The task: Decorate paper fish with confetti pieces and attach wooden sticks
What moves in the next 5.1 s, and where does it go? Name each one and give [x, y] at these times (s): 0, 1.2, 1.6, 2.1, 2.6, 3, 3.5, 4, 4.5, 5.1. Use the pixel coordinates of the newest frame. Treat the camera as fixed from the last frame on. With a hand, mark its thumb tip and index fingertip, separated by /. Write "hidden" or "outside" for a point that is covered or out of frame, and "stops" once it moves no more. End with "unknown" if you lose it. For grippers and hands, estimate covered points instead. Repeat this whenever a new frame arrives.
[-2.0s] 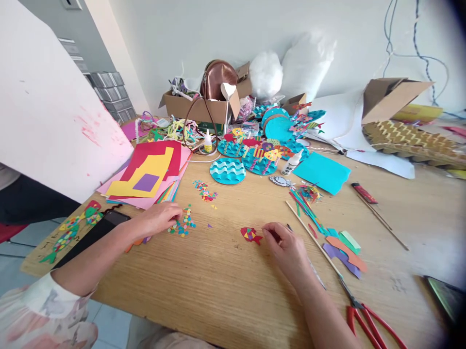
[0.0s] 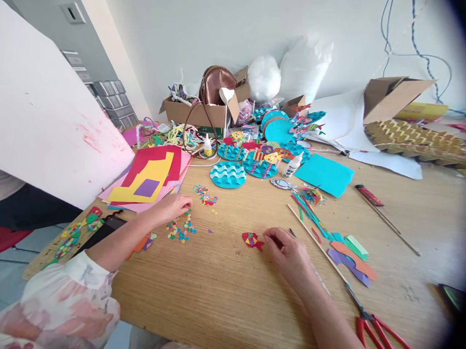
small green confetti piece: hidden [210, 212] [238, 224] [241, 223] [251, 233] [250, 235] [250, 235] [250, 235] [254, 237] hidden
left hand: [186, 208]/[187, 211] [207, 214]/[207, 213] [234, 224]/[234, 223] [239, 224]/[239, 224] [234, 236]/[242, 241] [236, 237]/[242, 244] [240, 240]/[247, 242] [244, 243]/[250, 241] [242, 242]/[251, 241] [231, 237]/[246, 240]
right hand: [266, 236]/[263, 240] [262, 236]/[257, 242] [245, 228]/[241, 229] [247, 227]/[241, 229] [259, 236]/[254, 240] [257, 238]/[253, 242] [256, 239]/[253, 242] [256, 239]/[254, 241] [273, 234]/[266, 235] [325, 266]/[324, 266]

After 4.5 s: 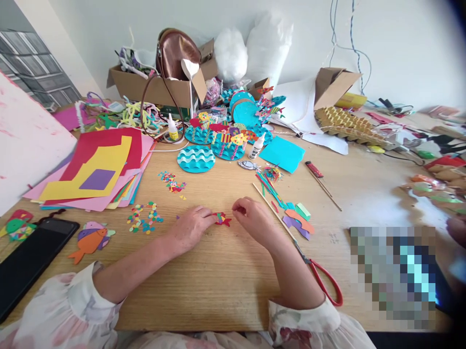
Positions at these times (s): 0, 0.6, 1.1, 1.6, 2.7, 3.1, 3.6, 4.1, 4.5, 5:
wooden stick with teal tip: [276, 214] [276, 214] [276, 214] [277, 208] [276, 225] [256, 193] [241, 194] stops
left hand: [211, 223]/[220, 221] [200, 219]/[214, 221] [203, 215]/[212, 217] [210, 221]/[217, 226] [232, 201]/[238, 212] [201, 226]/[216, 224] [208, 232]/[219, 228] stops
right hand: [238, 211]/[232, 213] [280, 231]/[280, 231] [288, 221]/[285, 223] [284, 215]/[282, 219] [258, 212]/[247, 206] [241, 203]/[236, 205] [230, 205]/[225, 209] stops

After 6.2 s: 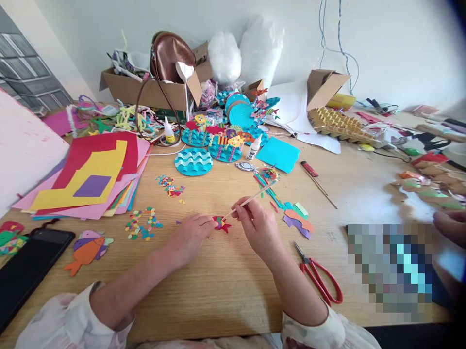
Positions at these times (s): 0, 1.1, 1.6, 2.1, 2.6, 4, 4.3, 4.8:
left hand: [206, 228]/[218, 226] [212, 228]/[219, 229] [213, 235]/[221, 231] [213, 237]/[222, 231] [214, 238]/[224, 231] [213, 236]/[223, 231] [213, 237]/[222, 232] [209, 233]/[220, 230]

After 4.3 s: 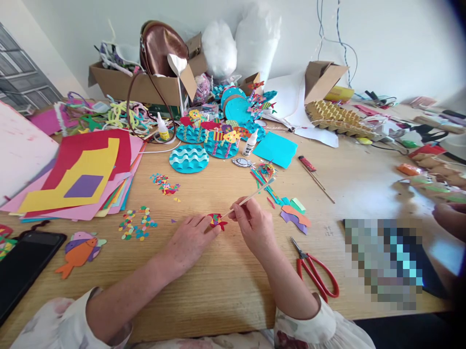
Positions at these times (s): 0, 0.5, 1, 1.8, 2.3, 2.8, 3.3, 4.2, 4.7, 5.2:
red paper fish with confetti: [217, 221] [217, 221] [217, 221] [217, 221] [217, 221] [217, 221] [217, 221] [215, 221] [214, 216] [192, 224]
wooden stick with teal tip: [248, 197] [250, 198] [249, 198] [249, 198] [255, 200] [311, 229] [282, 214] [261, 231] stops
left hand: [209, 235]/[219, 230] [205, 231]/[216, 228] [207, 234]/[217, 230] [208, 234]/[217, 230] [206, 235]/[217, 230] [199, 229]/[217, 226] [197, 218]/[209, 213] [200, 210]/[211, 211] [204, 205]/[213, 207] [192, 213]/[190, 223]
right hand: [235, 206]/[234, 210] [235, 207]/[234, 212] [236, 207]/[235, 212] [234, 206]/[233, 211] [242, 203]/[240, 207] [294, 223]/[281, 211] [282, 221]/[273, 212] [229, 226]/[227, 227] [228, 224]/[225, 228] [208, 231]/[209, 230]

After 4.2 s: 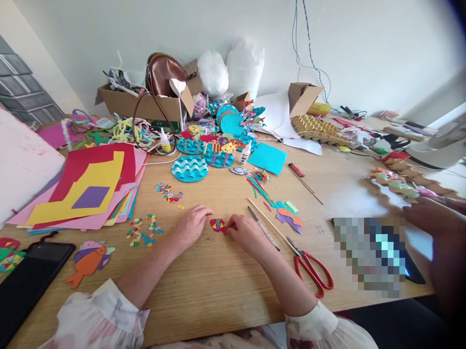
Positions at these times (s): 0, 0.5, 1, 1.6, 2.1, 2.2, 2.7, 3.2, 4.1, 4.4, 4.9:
red paper fish with confetti: [218, 225] [219, 219] [201, 225] [162, 231] outside outside outside outside outside outside outside
left hand: [204, 216]/[214, 216] [208, 210]/[216, 212] [199, 216]/[197, 226] [154, 225]/[153, 236] outside outside outside outside outside outside [41, 260]/[49, 262]
right hand: [231, 229]/[229, 231] [231, 227]/[228, 231] [214, 232]/[214, 231] [188, 230]/[197, 236] [192, 228]/[199, 233] [192, 228]/[200, 233] [195, 229]/[201, 234] [195, 229]/[201, 235] [195, 230]/[201, 235] [195, 230]/[200, 236] [197, 230]/[196, 235]

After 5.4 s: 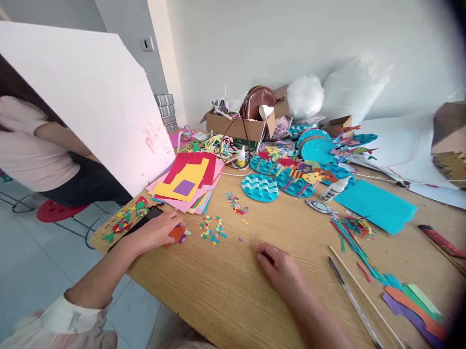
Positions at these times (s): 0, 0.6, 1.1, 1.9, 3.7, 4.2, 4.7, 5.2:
orange paper fish: [176, 233] [177, 232] [194, 220] [265, 250] [272, 252] stops
white glue bottle: [335, 189] [335, 189] [335, 189] [335, 189] [377, 190] [294, 261] [318, 268] [301, 252]
left hand: [171, 238]/[182, 229] [169, 238]/[181, 230] [194, 219]/[191, 223] [260, 244]/[255, 249] [258, 257]/[273, 258] [298, 264]/[295, 259] [298, 269]/[311, 279] [255, 263]/[265, 263]
right hand: [260, 255]/[255, 259] [260, 254]/[255, 259] [260, 251]/[255, 253] [271, 248]/[269, 250] [353, 201]/[354, 198] [300, 273]/[287, 270] [309, 272]/[322, 260] [295, 253]/[298, 247]

